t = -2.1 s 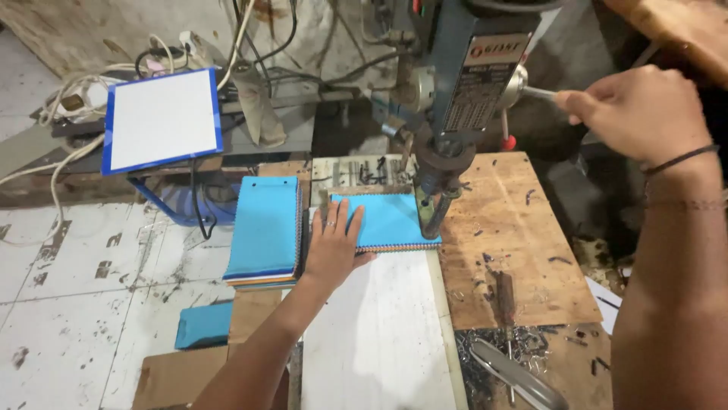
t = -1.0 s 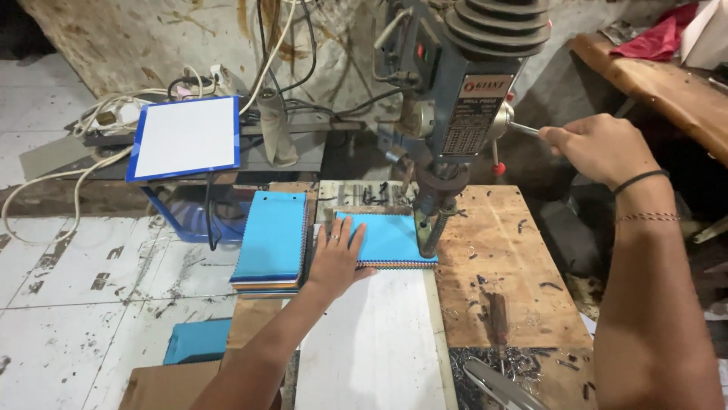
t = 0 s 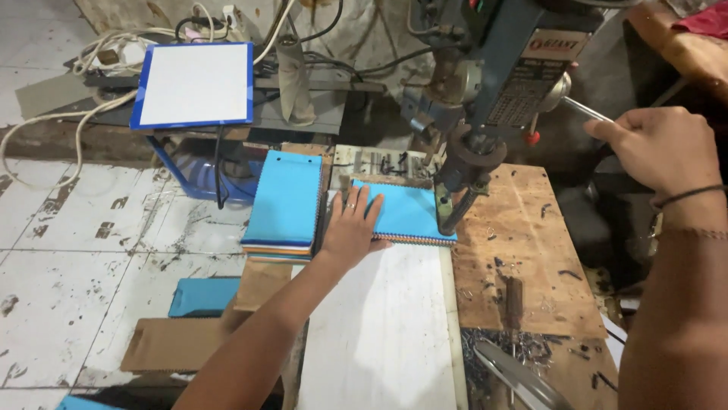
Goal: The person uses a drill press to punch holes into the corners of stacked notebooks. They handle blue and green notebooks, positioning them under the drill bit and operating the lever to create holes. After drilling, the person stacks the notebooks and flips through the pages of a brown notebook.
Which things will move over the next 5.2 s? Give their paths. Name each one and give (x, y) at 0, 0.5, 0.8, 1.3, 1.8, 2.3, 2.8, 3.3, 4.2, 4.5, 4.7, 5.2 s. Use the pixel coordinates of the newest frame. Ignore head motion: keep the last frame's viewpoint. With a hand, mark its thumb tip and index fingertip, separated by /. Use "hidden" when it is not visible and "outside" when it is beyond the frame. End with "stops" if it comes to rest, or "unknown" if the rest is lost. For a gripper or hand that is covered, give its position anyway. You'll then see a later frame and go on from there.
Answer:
drill press lever with red knobs: (589, 112) (592, 113) (595, 114) (597, 120) (599, 122) (595, 126) (594, 128) (594, 131) (591, 133) stops
right hand: (591, 124)/(613, 150) (589, 132)/(644, 144) (583, 134)/(617, 165) (596, 133)/(609, 159) (598, 135)/(609, 144) (592, 136)/(618, 170) (591, 138)/(618, 171) (591, 139)/(610, 172) (590, 142)/(603, 174) (585, 140)/(609, 178) stops

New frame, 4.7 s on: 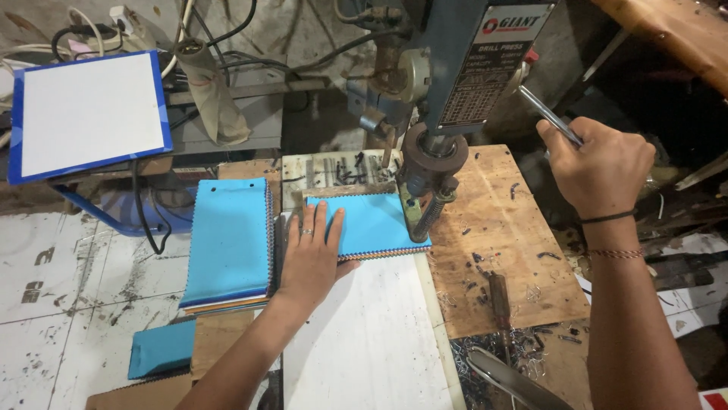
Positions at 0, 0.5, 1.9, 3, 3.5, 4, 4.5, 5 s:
drill press lever with red knobs: (552, 116) (551, 117) (546, 121) (539, 124) (537, 125) (533, 123) stops
right hand: (545, 123)/(577, 163) (545, 124)/(574, 163) (537, 132)/(571, 170) (532, 131)/(563, 174) (532, 130)/(559, 174) (527, 130)/(553, 173) stops

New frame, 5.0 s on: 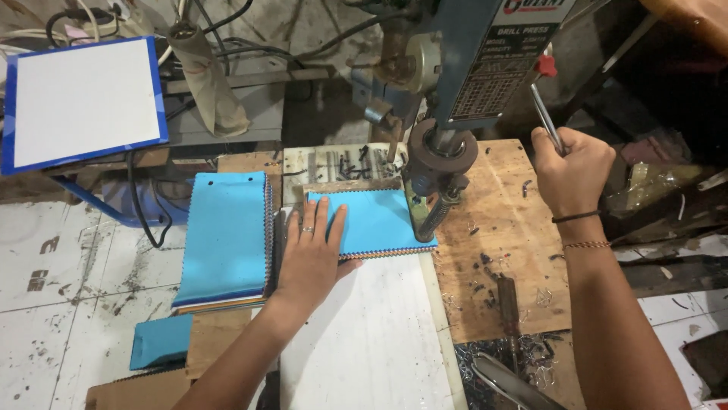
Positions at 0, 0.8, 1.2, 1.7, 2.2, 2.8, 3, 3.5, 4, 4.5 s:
drill press lever with red knobs: (547, 120) (542, 117) (540, 117) (538, 117) (536, 117) stops
right hand: (540, 129)/(570, 169) (519, 128)/(516, 145) (519, 125)/(516, 145) (522, 122)/(517, 148) (523, 125)/(515, 153) (522, 123)/(513, 152) (521, 124)/(511, 152) (521, 120)/(512, 150) (521, 117)/(509, 147) (520, 112)/(511, 147)

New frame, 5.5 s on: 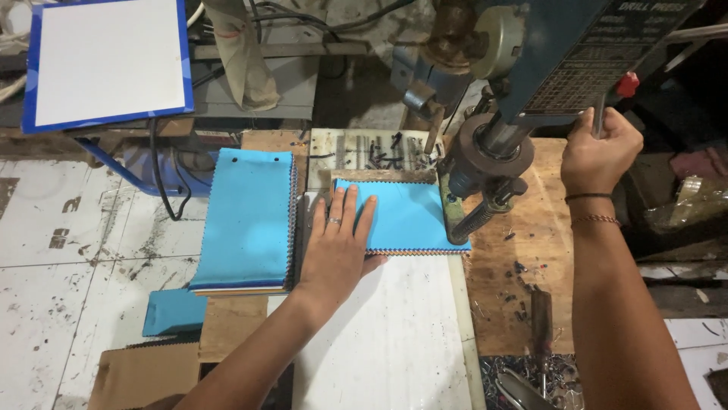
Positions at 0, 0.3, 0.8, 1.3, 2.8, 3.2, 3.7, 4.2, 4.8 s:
blue and green swatch notebook: (400, 216) (401, 216) (399, 217) (396, 218) (404, 220) (401, 224) (409, 258) (403, 404) (393, 381)
left hand: (387, 259)/(373, 196) (387, 259)/(373, 196) (385, 260)/(372, 197) (387, 260)/(370, 198) (377, 215)/(333, 190) (358, 215)/(326, 189) (364, 251)/(320, 221) (352, 409)/(327, 367) (444, 355)/(408, 326)
right hand: (591, 107)/(593, 147) (591, 102)/(593, 141) (590, 114)/(596, 140) outside (462, 237)/(467, 225) (458, 234)/(465, 224) (471, 268)/(472, 255) outside/(476, 333) (535, 333)/(539, 292)

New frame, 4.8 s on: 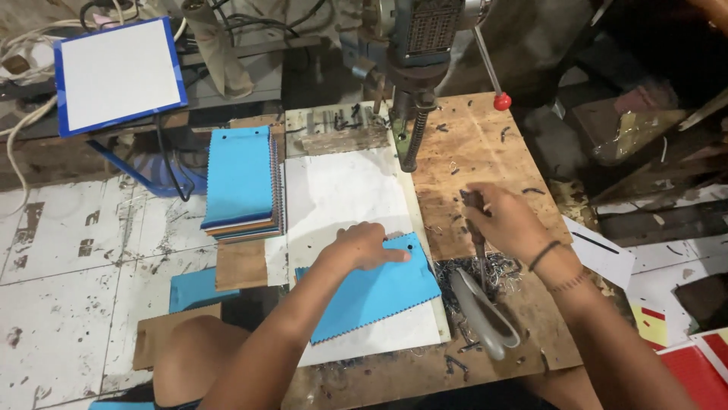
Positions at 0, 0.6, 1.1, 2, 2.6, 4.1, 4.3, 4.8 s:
blue and green swatch notebook: (370, 287) (369, 287) (371, 293) (372, 294) (376, 295) (359, 263) stops
brown-handled screwdriver: (478, 236) (457, 243) (436, 256) (472, 290) stops
left hand: (404, 258)/(380, 248) (412, 249)/(387, 257) (415, 252)/(403, 256) (414, 256)/(402, 244) (371, 291)/(338, 270) (318, 326)/(314, 293) (317, 319)/(311, 293) (327, 335)/(304, 289)
right hand: (460, 221)/(464, 195) (474, 259)/(483, 216) (437, 275)/(442, 241) (416, 237)/(416, 228) (410, 259)/(401, 241) (343, 247)/(336, 221) (321, 238)/(325, 241) (322, 252)/(318, 244)

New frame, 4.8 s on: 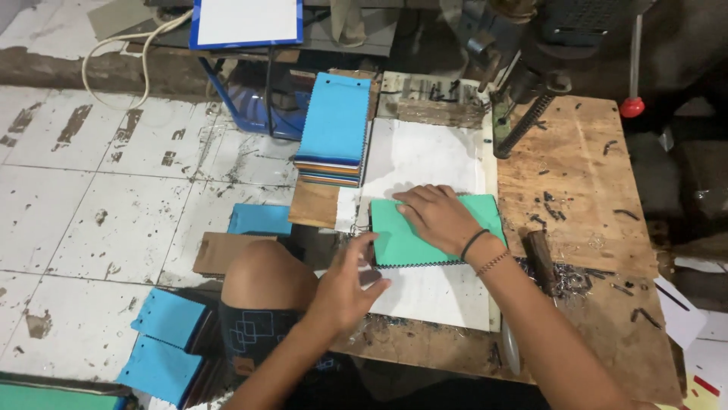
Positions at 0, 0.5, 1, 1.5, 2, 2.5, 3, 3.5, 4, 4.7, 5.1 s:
blue and green swatch notebook: (433, 231) (436, 228) (439, 231) (438, 233) (438, 229) (437, 225) (445, 225) (460, 223) (464, 205) (466, 152) (455, 143)
left hand: (388, 285)/(376, 238) (398, 207)/(362, 221) (392, 211)/(356, 217) (396, 218)/(363, 211) (400, 204)/(370, 203) (398, 204)/(368, 194) (397, 203)/(377, 187) (412, 200)/(394, 191) (405, 235)/(410, 198) (407, 173)/(419, 147) (400, 165)/(409, 137)
right hand: (402, 208)/(396, 201) (497, 206)/(500, 216) (485, 202)/(495, 209) (481, 209)/(491, 213) (485, 213)/(496, 211) (490, 213)/(500, 215) (490, 213)/(498, 223) (510, 208)/(528, 208) (511, 196)/(522, 197) (514, 151)/(513, 151) (514, 148)/(514, 150)

